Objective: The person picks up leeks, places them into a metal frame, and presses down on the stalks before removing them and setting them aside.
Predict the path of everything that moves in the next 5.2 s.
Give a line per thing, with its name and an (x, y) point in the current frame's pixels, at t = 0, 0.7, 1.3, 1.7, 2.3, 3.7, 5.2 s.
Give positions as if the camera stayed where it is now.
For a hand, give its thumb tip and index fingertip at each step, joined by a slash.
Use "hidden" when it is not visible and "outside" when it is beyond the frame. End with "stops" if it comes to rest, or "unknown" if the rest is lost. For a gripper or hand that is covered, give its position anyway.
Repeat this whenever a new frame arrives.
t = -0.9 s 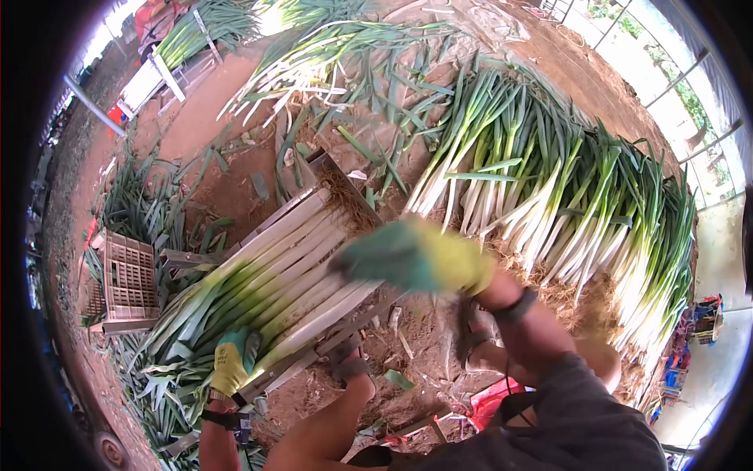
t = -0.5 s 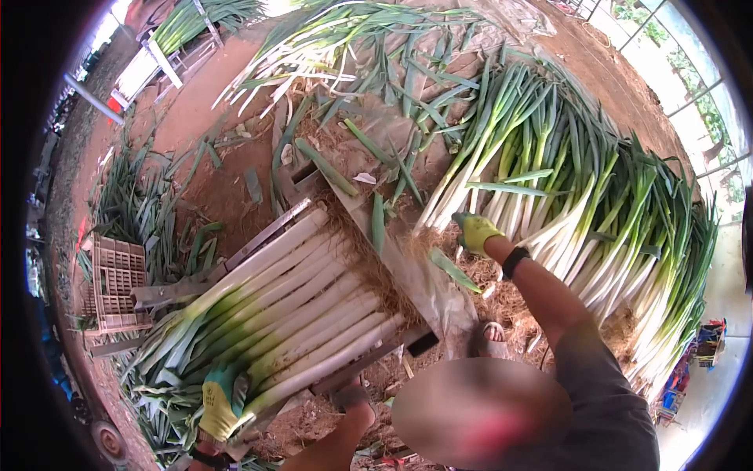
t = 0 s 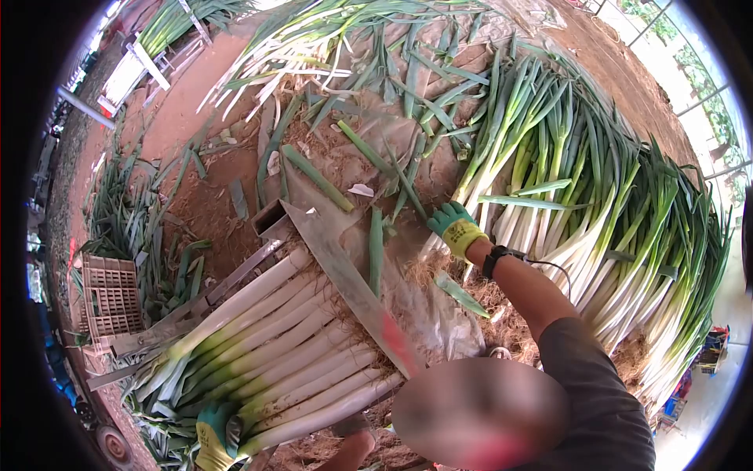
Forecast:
small bunch of leeks with roots: (480, 173) (495, 176) (506, 182) (501, 211) (503, 207) hidden hidden
left hand: (241, 422)/(237, 410) (239, 422)/(235, 411) (237, 419)/(234, 409) (242, 421)/(239, 411) (237, 420)/(235, 412) outside unknown
right hand: (445, 230)/(433, 222) (462, 245)/(459, 244) (495, 242)/(488, 236) (482, 272)/(478, 270) (478, 275)/(471, 269) unknown

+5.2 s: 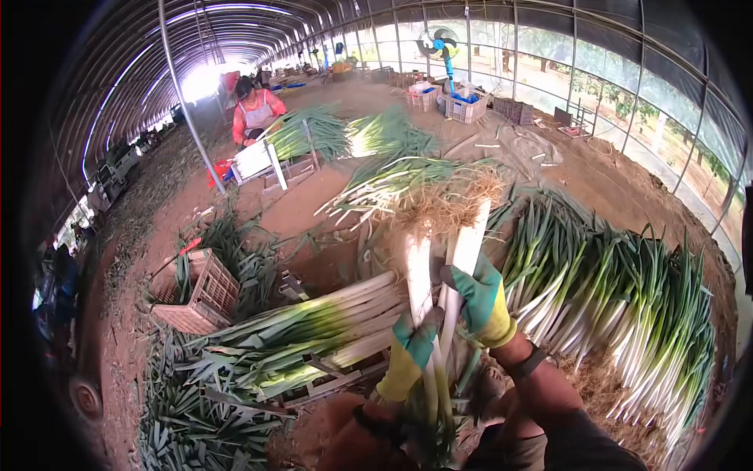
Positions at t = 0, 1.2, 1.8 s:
small bunch of leeks with roots: (435, 312) (449, 317) (422, 325)
left hand: (436, 315)/(437, 303) (455, 320)/(451, 305) (425, 312)/(412, 301)
right hand: (448, 270)/(448, 255) (457, 277)/(452, 269) (455, 284)/(451, 271)

